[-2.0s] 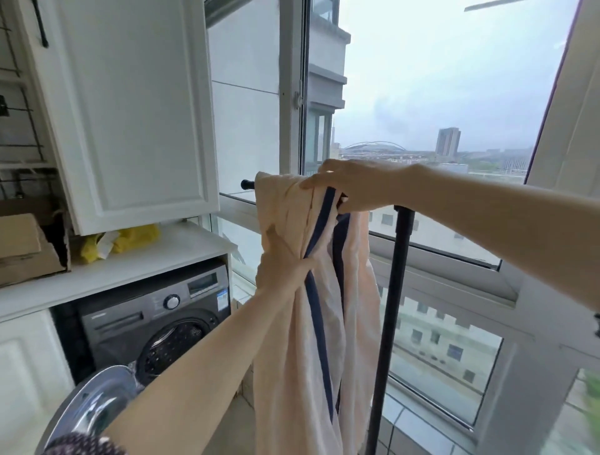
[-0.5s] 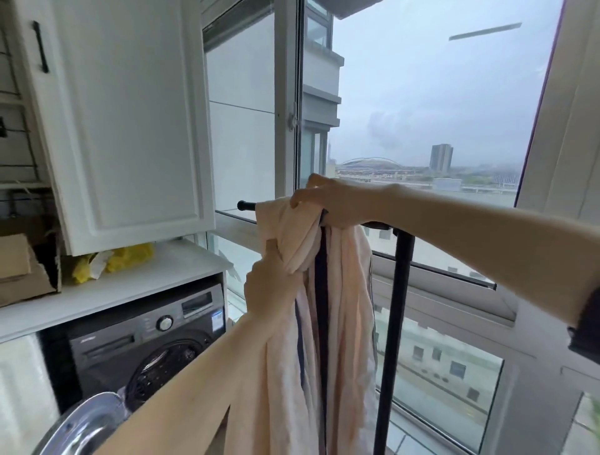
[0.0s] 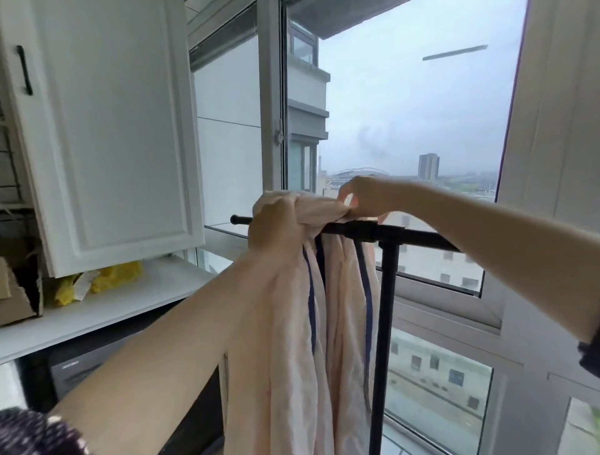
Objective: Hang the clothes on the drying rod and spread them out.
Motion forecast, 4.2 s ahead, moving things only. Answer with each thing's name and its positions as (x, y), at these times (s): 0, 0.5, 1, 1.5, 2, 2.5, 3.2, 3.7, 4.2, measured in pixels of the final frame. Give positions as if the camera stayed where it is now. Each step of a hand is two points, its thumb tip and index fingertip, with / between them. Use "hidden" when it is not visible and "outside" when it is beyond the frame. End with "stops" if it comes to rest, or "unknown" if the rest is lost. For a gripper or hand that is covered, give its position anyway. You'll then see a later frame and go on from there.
peach sheet with navy trim: (300, 324) (290, 334) (263, 348) (247, 356) (245, 365) (237, 384) (230, 405) (230, 397) (248, 351)
left hand: (301, 219)/(301, 195) (273, 238)/(253, 223) (267, 279)/(275, 278) (253, 228)/(244, 215) (255, 256)/(250, 244) (243, 236)/(244, 229) (245, 286)/(245, 273) (221, 240)/(255, 267) (237, 242)/(242, 242)
right hand: (346, 213)/(335, 204) (311, 231)/(309, 221) (299, 265)/(298, 236) (303, 225)/(303, 232) (285, 268)/(308, 247) (300, 239)/(292, 230) (294, 286)/(276, 274) (281, 273)/(293, 263) (301, 217)/(295, 207)

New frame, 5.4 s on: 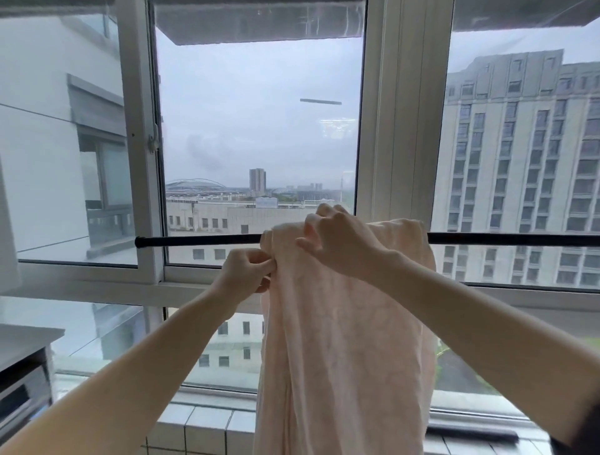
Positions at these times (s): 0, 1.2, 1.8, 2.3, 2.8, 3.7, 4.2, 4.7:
peach sheet with navy trim: (345, 342) (269, 339) (210, 315) (213, 326) (209, 321) (167, 339) (169, 365) (196, 368)
left hand: (275, 262)/(279, 268) (251, 250)/(252, 254) unknown
right hand: (296, 241)/(312, 235) (312, 237)/(303, 239) (241, 236)/(239, 234) (251, 235)/(237, 236) (241, 255)/(247, 253) (193, 228)/(190, 231) (177, 307)/(179, 305) (197, 368)/(199, 374)

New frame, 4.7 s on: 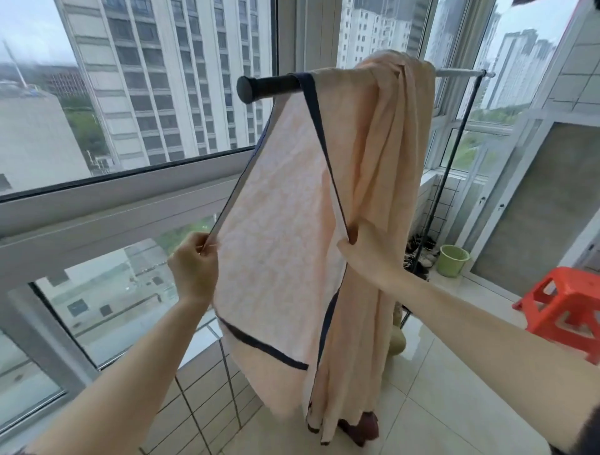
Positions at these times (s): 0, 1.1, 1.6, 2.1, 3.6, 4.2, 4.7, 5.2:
peach sheet with navy trim: (328, 244) (340, 239) (347, 244) (346, 243) (391, 187) (386, 178) (404, 165) (400, 158)
left hand: (212, 239)/(213, 239) (273, 305)/(267, 313) (289, 224)/(284, 235) (283, 226)/(273, 242) (268, 98)/(260, 97) (291, 105)/(290, 102) (366, 72)/(355, 65) (359, 64)/(354, 64)
right hand: (342, 238)/(347, 241) (296, 294)/(294, 295) (305, 214)/(316, 231) (295, 230)/(304, 251) (369, 85)/(355, 67) (376, 72)/(364, 69) (399, 72)/(391, 55) (412, 51)/(401, 47)

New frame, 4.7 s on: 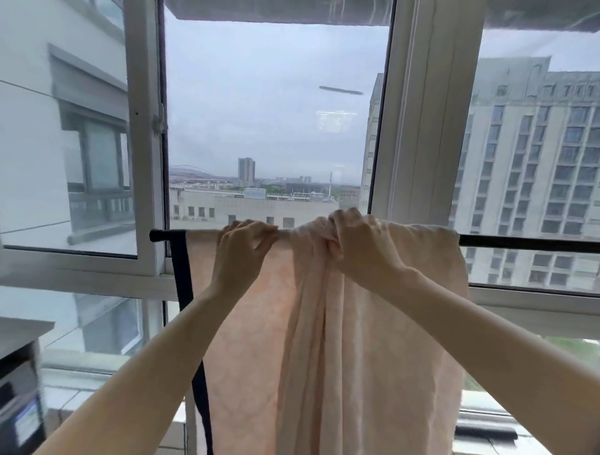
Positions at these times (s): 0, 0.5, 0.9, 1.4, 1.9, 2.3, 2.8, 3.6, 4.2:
peach sheet with navy trim: (323, 338) (327, 329) (344, 330) (339, 327) (343, 327) (338, 328) (341, 330) (343, 332) (346, 331)
left hand: (277, 233)/(275, 226) (274, 226)/(274, 225) (284, 222)/(285, 224) (315, 231)/(308, 230) (256, 217)/(259, 213) (315, 233)/(312, 231) (300, 226)/(298, 227) (299, 227)/(306, 220) (323, 225)/(321, 229)
right hand: (336, 237)/(336, 220) (384, 218)/(365, 213) (476, 218)/(461, 220) (389, 224)/(387, 226) (467, 220)/(462, 223) (396, 230)/(392, 234) (417, 226)/(420, 230) (422, 221)/(419, 218) (405, 223)/(412, 229)

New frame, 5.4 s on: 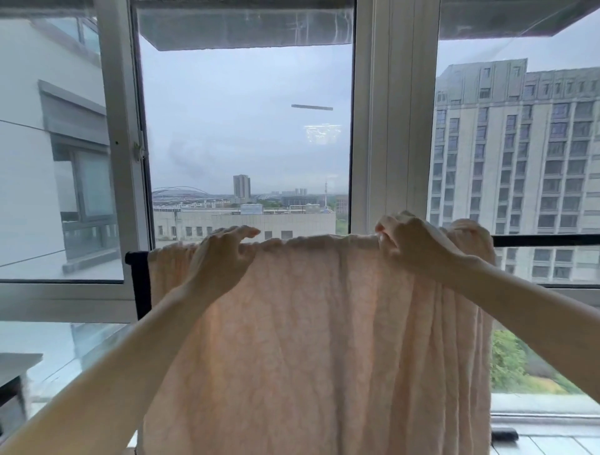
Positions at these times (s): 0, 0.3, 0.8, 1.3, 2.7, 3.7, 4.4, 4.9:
peach sheet with navy trim: (317, 342) (321, 342) (314, 341) (311, 340) (403, 339) (467, 340) (451, 344) (461, 340)
left hand: (256, 243)/(258, 229) (307, 242)/(300, 242) (272, 235)/(268, 238) (234, 240)/(238, 235) (395, 234)/(398, 240) (429, 240)/(427, 235) (394, 240)/(397, 236) (441, 234)/(440, 233)
right hand: (381, 232)/(381, 233) (353, 238)/(357, 239) (397, 236)/(388, 236) (409, 231)/(408, 238) (476, 236)/(479, 234) (568, 235)/(565, 237) (597, 231)/(592, 232) (553, 234)/(544, 229)

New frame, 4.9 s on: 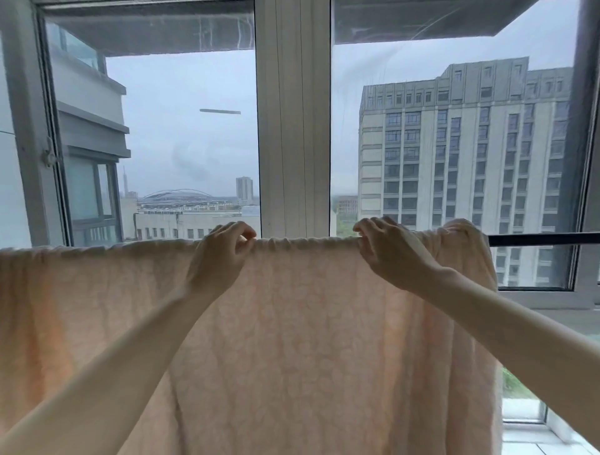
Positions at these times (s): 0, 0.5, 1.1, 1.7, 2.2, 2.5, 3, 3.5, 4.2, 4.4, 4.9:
peach sheet with navy trim: (248, 345) (254, 342) (330, 336) (375, 342) (388, 340) (391, 338) (420, 329) (423, 327) (473, 326) (535, 328) (586, 362)
left hand: (253, 239)/(254, 237) (258, 236)/(260, 240) (397, 240)/(388, 236) (390, 230)/(386, 239) (454, 236)/(443, 230) (453, 233)/(449, 237) (406, 231)/(408, 236) (481, 233)/(477, 237) (509, 238)/(518, 234) outside/(592, 242) outside
right hand: (359, 238)/(358, 232) (350, 236)/(347, 237) (455, 234)/(449, 226) (482, 226)/(480, 228) (508, 218)/(509, 219) (517, 218)/(527, 226) outside (578, 221)/(585, 225) outside/(599, 228) outside (580, 229)/(559, 229)

